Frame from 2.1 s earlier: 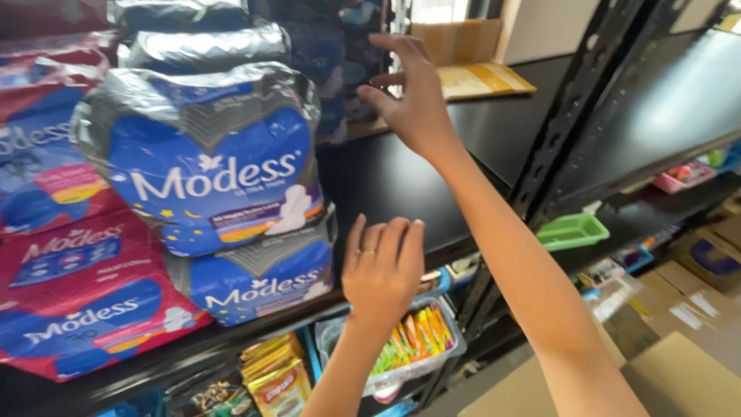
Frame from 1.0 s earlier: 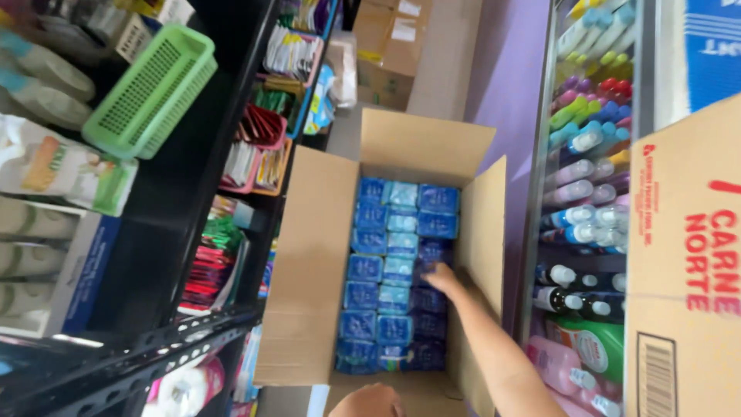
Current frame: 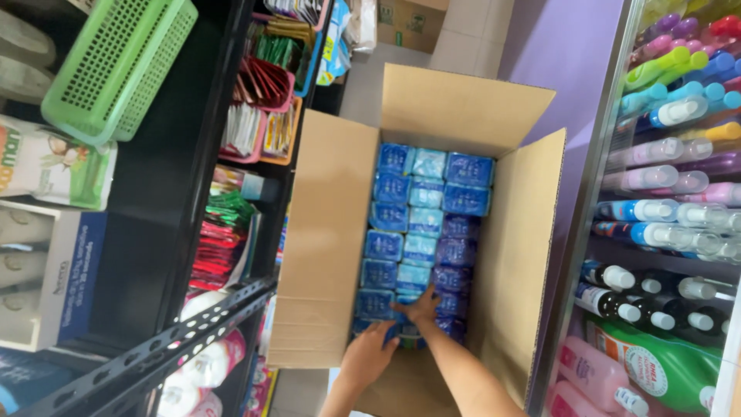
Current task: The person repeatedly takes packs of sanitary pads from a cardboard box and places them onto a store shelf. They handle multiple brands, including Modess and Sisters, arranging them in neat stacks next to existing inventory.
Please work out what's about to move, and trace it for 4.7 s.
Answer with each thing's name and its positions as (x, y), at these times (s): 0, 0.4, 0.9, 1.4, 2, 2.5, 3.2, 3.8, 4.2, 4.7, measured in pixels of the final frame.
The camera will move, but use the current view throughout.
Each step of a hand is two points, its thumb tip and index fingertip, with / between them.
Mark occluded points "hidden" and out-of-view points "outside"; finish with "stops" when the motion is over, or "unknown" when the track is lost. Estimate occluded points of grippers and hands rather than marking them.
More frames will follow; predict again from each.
blue pad pack with red stripe: (374, 303) (387, 303) (407, 222) (412, 205) stops
light blue pad pack: (408, 308) (422, 306) (463, 235) (466, 211) (466, 211) (466, 211) (466, 211) (466, 211) hidden hidden
purple Modess pack: (453, 279) (453, 279) (453, 286) (453, 290) (455, 292) (445, 328) (418, 317) (408, 306) (193, 413) outside
purple Modess pack: (450, 305) (450, 305) (450, 305) (450, 305) (450, 305) (460, 312) (469, 318) (492, 291) outside hidden
left hand: (395, 338)/(392, 321) (391, 329)/(388, 313) (408, 297)/(396, 272) (408, 310)/(403, 291) (413, 330)/(410, 314) (419, 313)/(408, 296) (404, 323)/(387, 297) (399, 317)/(376, 303) outside/(205, 396) outside
right hand: (391, 305)/(434, 284) (409, 301)/(436, 288) (438, 275)/(478, 254) (454, 312)/(465, 289) (455, 301)/(464, 281) (457, 325)/(462, 325) (463, 328)/(457, 287) (471, 312)/(522, 276) outside unknown

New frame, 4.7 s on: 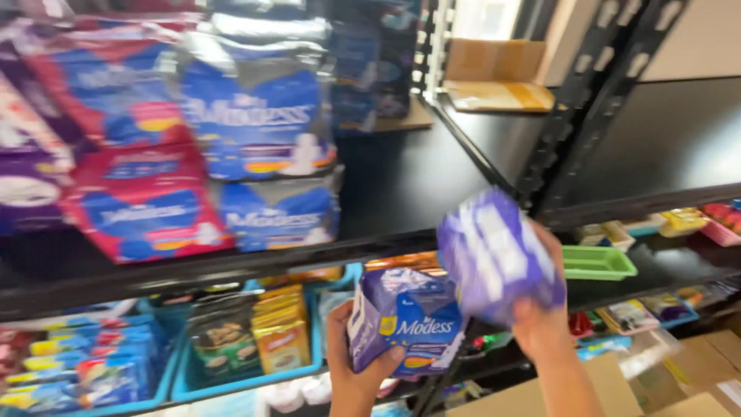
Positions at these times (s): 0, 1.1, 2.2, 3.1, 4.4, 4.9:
purple Modess pack: (408, 324) (363, 285) (356, 70) (361, 104) stops
purple Modess pack: (500, 257) (358, 130) (347, 147) stops
left hand: (399, 351)/(365, 303) (357, 315)/(318, 271) (396, 159)/(381, 96) outside outside outside
right hand: (522, 307)/(528, 226) (369, 139)/(372, 103) (377, 48)/(379, 24) (698, 350)/(668, 336) outside outside

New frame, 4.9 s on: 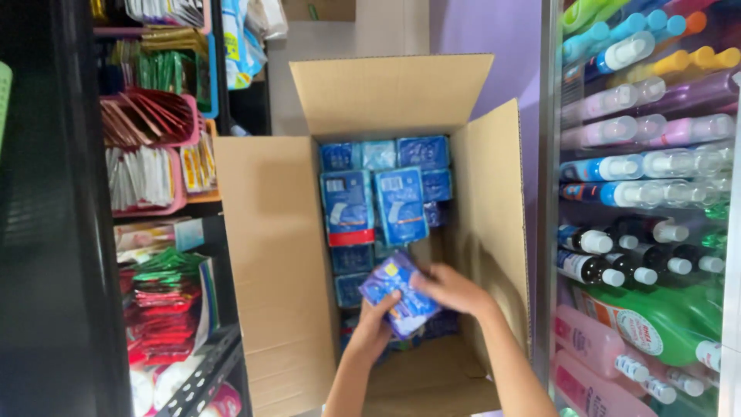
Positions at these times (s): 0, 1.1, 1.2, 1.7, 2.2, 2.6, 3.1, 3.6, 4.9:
purple Modess pack: (401, 294) (347, 280) (337, 289) outside hidden hidden hidden hidden hidden
purple Modess pack: (434, 214) (444, 264) (437, 261) outside hidden hidden hidden hidden hidden
left hand: (397, 296)/(393, 275) (345, 283)/(305, 262) (330, 291)/(287, 271) outside unknown
right hand: (415, 275)/(415, 279) (452, 276)/(446, 257) (453, 277)/(434, 258) outside/(240, 381) unknown

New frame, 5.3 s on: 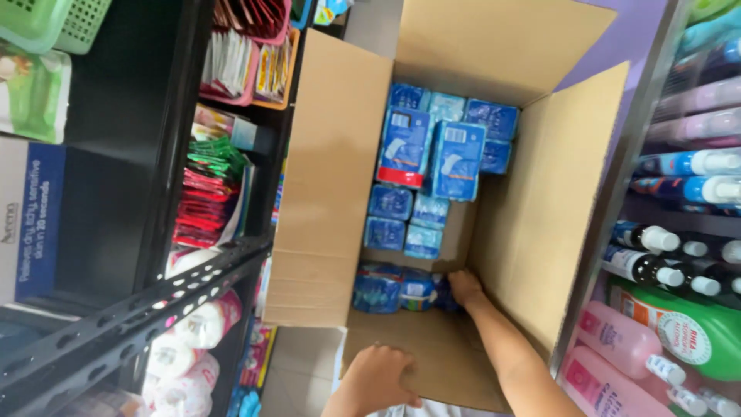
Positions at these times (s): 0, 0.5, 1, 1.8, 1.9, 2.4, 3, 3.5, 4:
purple Modess pack: (447, 292) (394, 250) outside hidden hidden hidden hidden hidden hidden
left hand: (419, 407)/(408, 373) (394, 333)/(360, 276) outside unknown
right hand: (455, 280)/(453, 281) (442, 276)/(433, 257) outside/(8, 402) unknown

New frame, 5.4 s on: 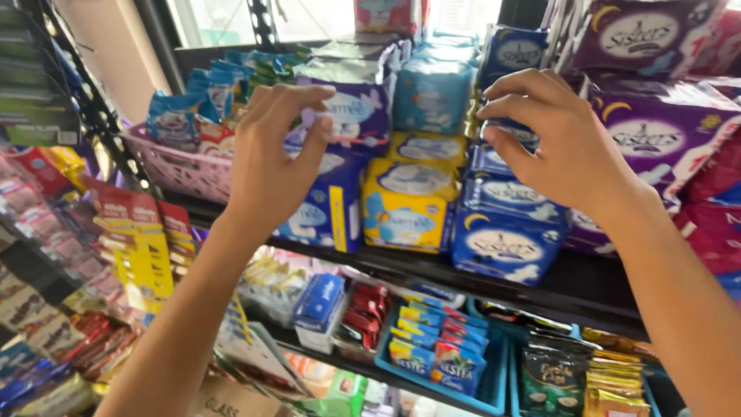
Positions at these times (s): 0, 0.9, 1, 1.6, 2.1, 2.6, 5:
light blue Charmee pack: (433, 97) (426, 102) (429, 102) (478, 22) (422, 107) (439, 91) (439, 91)
red Charmee pack: (386, 14) (386, 14) (386, 14) (386, 14) (386, 14) (386, 14) outside
left hand: (328, 121)/(330, 100) (338, 130)/(331, 87) (339, 129)/(333, 87) (337, 128)/(335, 83) (336, 131)/(330, 85) (334, 128)/(331, 84) (418, 20)/(395, 13)
right hand: (489, 140)/(485, 121) (425, 129)/(435, 79) (425, 132)/(438, 85) (465, 55)/outside (424, 117)/(420, 79) (429, 140)/(422, 97) (544, 259)/(569, 201)

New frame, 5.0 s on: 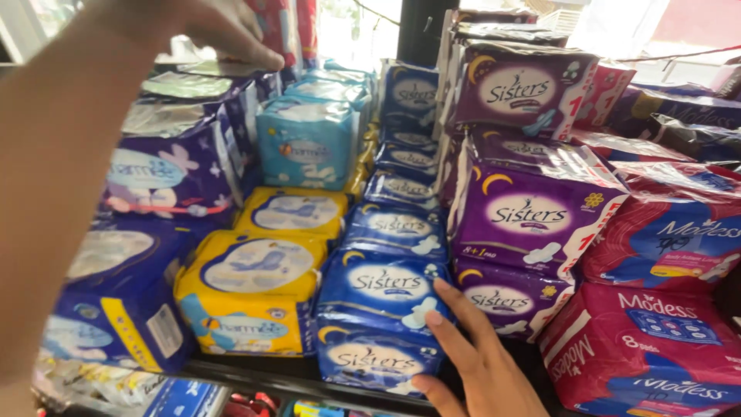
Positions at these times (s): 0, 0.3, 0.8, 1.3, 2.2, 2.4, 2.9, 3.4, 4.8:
red Charmee pack: (272, 29) (246, 27) (246, 27) (257, 39) (270, 34) (229, 1) outside outside outside
red Charmee pack: hidden hidden hidden hidden hidden hidden (314, 37) (309, 32) (297, 66)
left hand: (262, 69)/(243, 56) (233, 102)/(217, 77) (239, 95)/(222, 70) (230, 57)/outside (230, 60)/outside (212, 29)/outside (147, 11)/outside (162, 16)/outside (150, 20)/outside
right hand: (413, 382)/(432, 314) (421, 382)/(436, 309) (443, 394)/(464, 362) (346, 164)/(366, 126) (267, 60)/(268, 4) (208, 10)/outside (320, 59)/(331, 10) (326, 81)/outside (220, 140)/(242, 93)

